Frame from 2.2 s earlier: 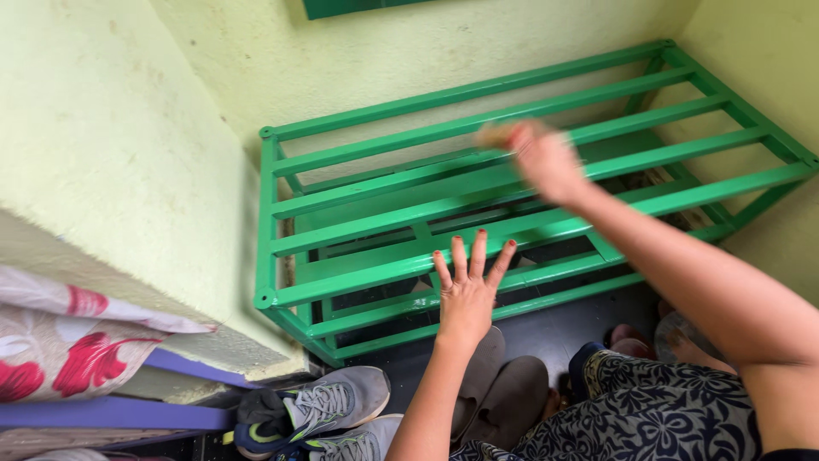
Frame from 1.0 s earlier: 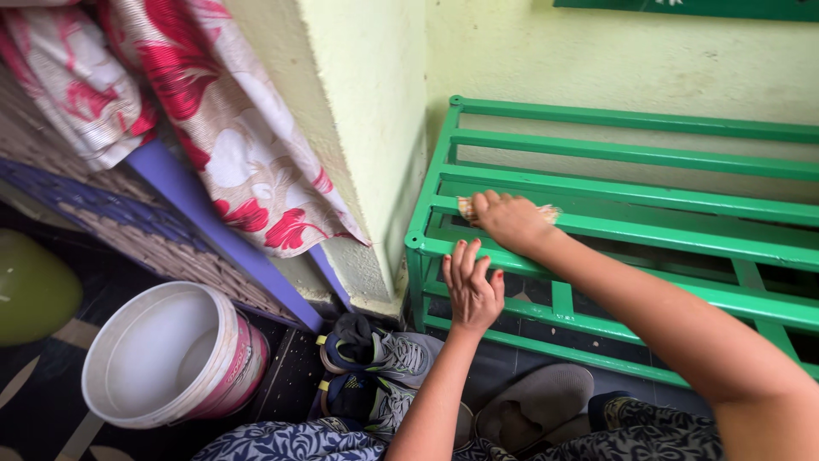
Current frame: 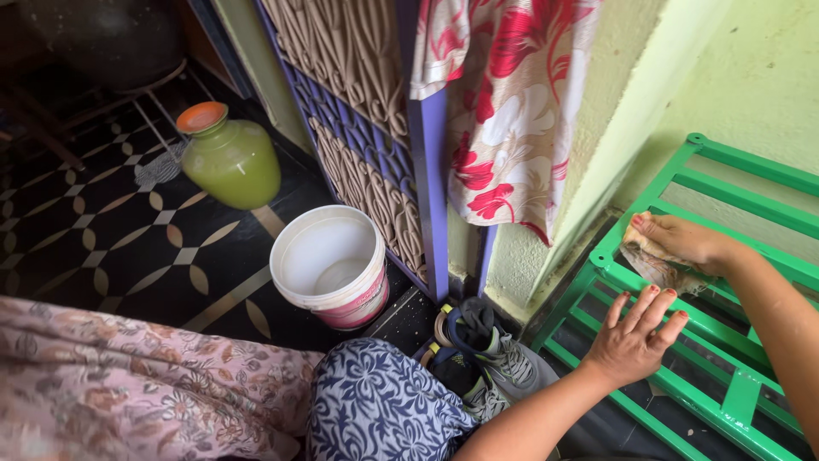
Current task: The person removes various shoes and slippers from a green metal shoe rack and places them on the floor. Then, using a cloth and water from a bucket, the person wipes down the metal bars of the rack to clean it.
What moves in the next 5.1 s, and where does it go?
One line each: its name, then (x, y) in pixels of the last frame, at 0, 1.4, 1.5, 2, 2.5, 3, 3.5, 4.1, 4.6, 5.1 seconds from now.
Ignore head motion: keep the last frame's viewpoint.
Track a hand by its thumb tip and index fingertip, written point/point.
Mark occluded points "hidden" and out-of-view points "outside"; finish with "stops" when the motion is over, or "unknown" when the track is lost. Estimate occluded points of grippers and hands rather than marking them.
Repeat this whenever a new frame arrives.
small beige checked cloth: (657, 260) (649, 268) (650, 269) (659, 256) (699, 289) (704, 289) (777, 307) (811, 336) (722, 291) (693, 290)
left hand: (663, 329)/(678, 315) (651, 317)/(646, 289) (651, 316)/(647, 288) (648, 315)/(644, 287) (649, 318)/(644, 290) (656, 322)/(653, 292) (654, 313)/(652, 285) (666, 323)/(655, 291) (685, 251)/(679, 239) (695, 242)/(678, 213)
right hand: (631, 217)/(625, 240) (616, 257)/(641, 244) (618, 256)/(633, 247) (651, 286)/(656, 237) (686, 313)/(712, 274) (692, 300)/(694, 290) (760, 319)/(765, 282) (769, 330)/(781, 287) (683, 309)/(705, 263) (687, 328)/(702, 274)

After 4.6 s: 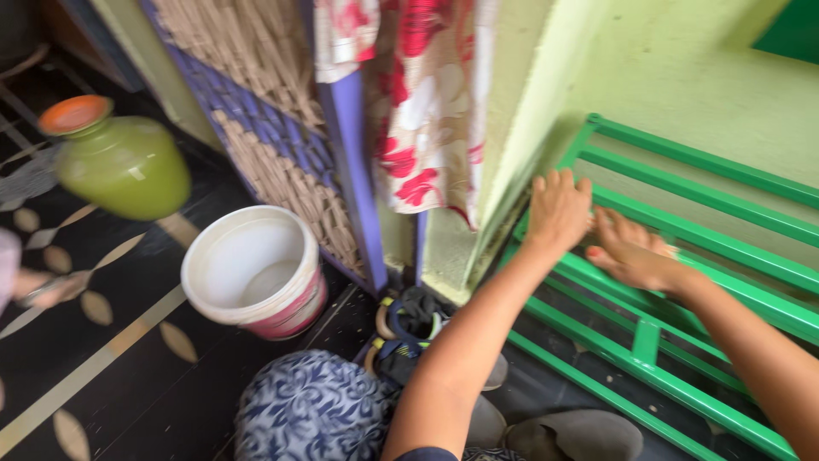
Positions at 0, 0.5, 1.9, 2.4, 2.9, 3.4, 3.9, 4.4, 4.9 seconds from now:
small beige checked cloth: (617, 233) (593, 236) hidden hidden hidden (808, 329) outside outside outside
left hand: (583, 202)/(577, 192) (590, 193)/(575, 169) (605, 198)/(586, 169) (608, 196)/(589, 167) (666, 227)/(651, 187) (649, 236)/(639, 202) (651, 230)/(644, 202) (646, 233)/(642, 206) (656, 235)/(644, 216)

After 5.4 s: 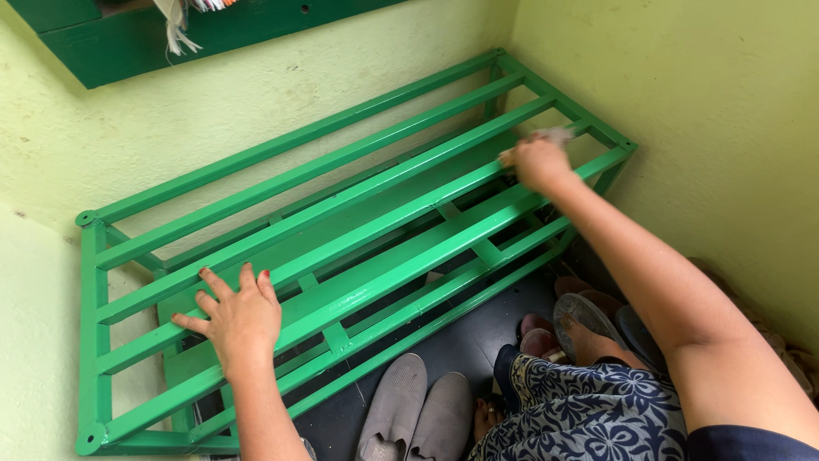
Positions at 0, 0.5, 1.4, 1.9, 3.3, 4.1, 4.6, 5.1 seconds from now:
small beige checked cloth: (537, 142) (522, 124) (474, 138) (550, 100) (357, 193) (320, 215) (339, 208) (269, 240)
left hand: (258, 275)/(243, 265) (261, 277)/(245, 268) (265, 274)/(250, 266) (266, 275)/(251, 264) (271, 266)/(257, 273) (276, 267)/(268, 273) (283, 267)/(270, 270) (271, 267)/(236, 247)
right hand: (521, 166)/(524, 154) (542, 93)/(534, 104) (447, 163)/(439, 153) (532, 110)/(553, 91) (331, 210)/(335, 204) (346, 208)/(334, 198) (359, 207)/(361, 195) (298, 238)/(279, 216)

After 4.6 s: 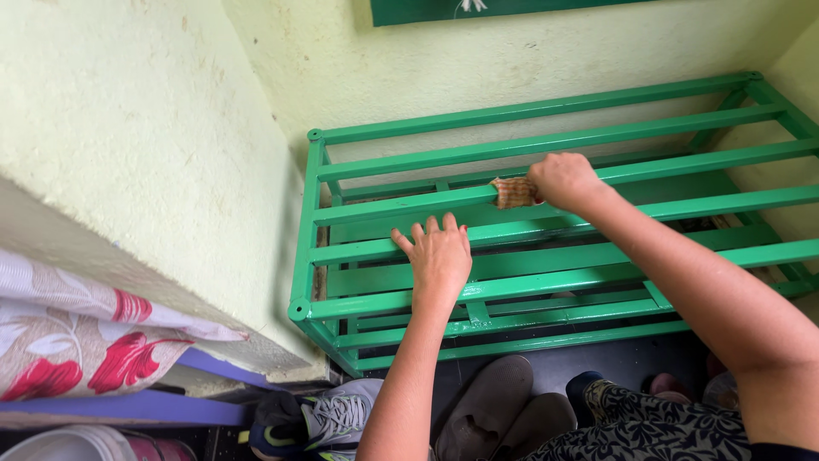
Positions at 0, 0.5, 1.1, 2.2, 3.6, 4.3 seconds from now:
small beige checked cloth: (516, 192) (450, 200) (467, 200) (406, 216) (346, 212) (348, 215)
left hand: (462, 229)/(447, 227) (450, 225)/(429, 197) (444, 222)/(429, 196) (424, 183)/(405, 213) (332, 213)/(334, 207) (333, 230)/(340, 213)
right hand: (536, 198)/(542, 186) (475, 207)/(466, 182) (505, 187)/(508, 173) (531, 179)/(532, 161) (539, 177)/(532, 166) (538, 180)/(529, 177)

